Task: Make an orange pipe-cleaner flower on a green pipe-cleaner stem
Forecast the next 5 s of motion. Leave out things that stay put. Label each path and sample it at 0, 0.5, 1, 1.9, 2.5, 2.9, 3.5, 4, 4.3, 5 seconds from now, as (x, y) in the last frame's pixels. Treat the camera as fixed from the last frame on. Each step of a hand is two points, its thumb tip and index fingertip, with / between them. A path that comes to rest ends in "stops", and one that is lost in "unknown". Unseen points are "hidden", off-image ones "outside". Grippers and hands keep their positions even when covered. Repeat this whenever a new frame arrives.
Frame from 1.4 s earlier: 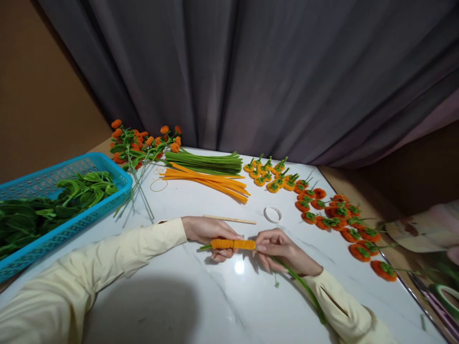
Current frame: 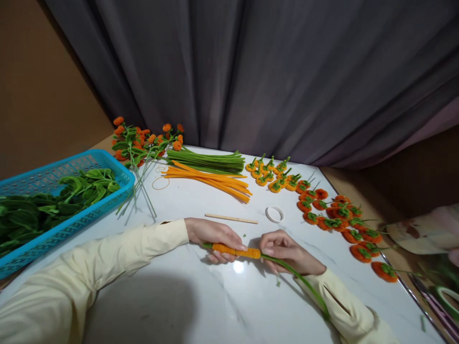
green pipe cleaner with orange coils: (257, 254) (259, 250) (259, 254) (259, 250) (257, 251) (256, 253) (253, 244) (250, 248) (247, 240) (244, 245)
left hand: (247, 249)/(236, 253) (245, 235)/(239, 262) (245, 252)/(238, 261) (245, 247)/(238, 252) (252, 235)/(244, 257) (256, 243)/(241, 257) (254, 233)/(238, 248) (259, 240)/(246, 255) (256, 235)/(243, 244) (257, 242)/(237, 243)
right hand: (263, 249)/(265, 259) (258, 255)/(259, 260) (258, 257)/(259, 262) (265, 253)/(268, 267) (258, 252)/(261, 269) (257, 255)/(259, 271) (261, 248)/(263, 262) (255, 250)/(257, 264) (264, 240)/(254, 241) (234, 316)/(227, 307)

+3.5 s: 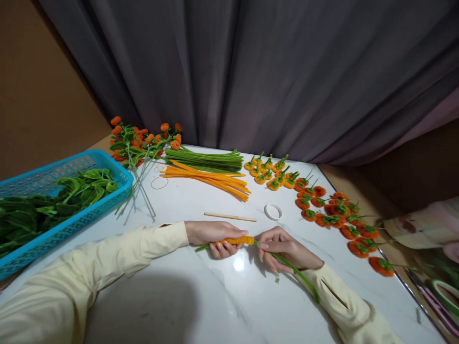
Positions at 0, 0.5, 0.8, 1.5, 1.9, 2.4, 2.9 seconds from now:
green pipe cleaner with orange coils: (252, 242) (249, 245) (246, 238) (243, 242) (242, 238) (248, 219) (249, 220)
left hand: (253, 230)/(237, 246) (258, 237)/(245, 252) (255, 232)/(242, 241) (256, 239)/(236, 240) (250, 233)/(237, 236) (250, 213)/(239, 218) (249, 215)/(236, 220)
right hand: (260, 245)/(262, 259) (254, 247)/(256, 261) (263, 237)/(253, 238) (233, 312)/(226, 304) (228, 294)/(232, 300) (243, 265)/(238, 262) (244, 266)/(237, 271)

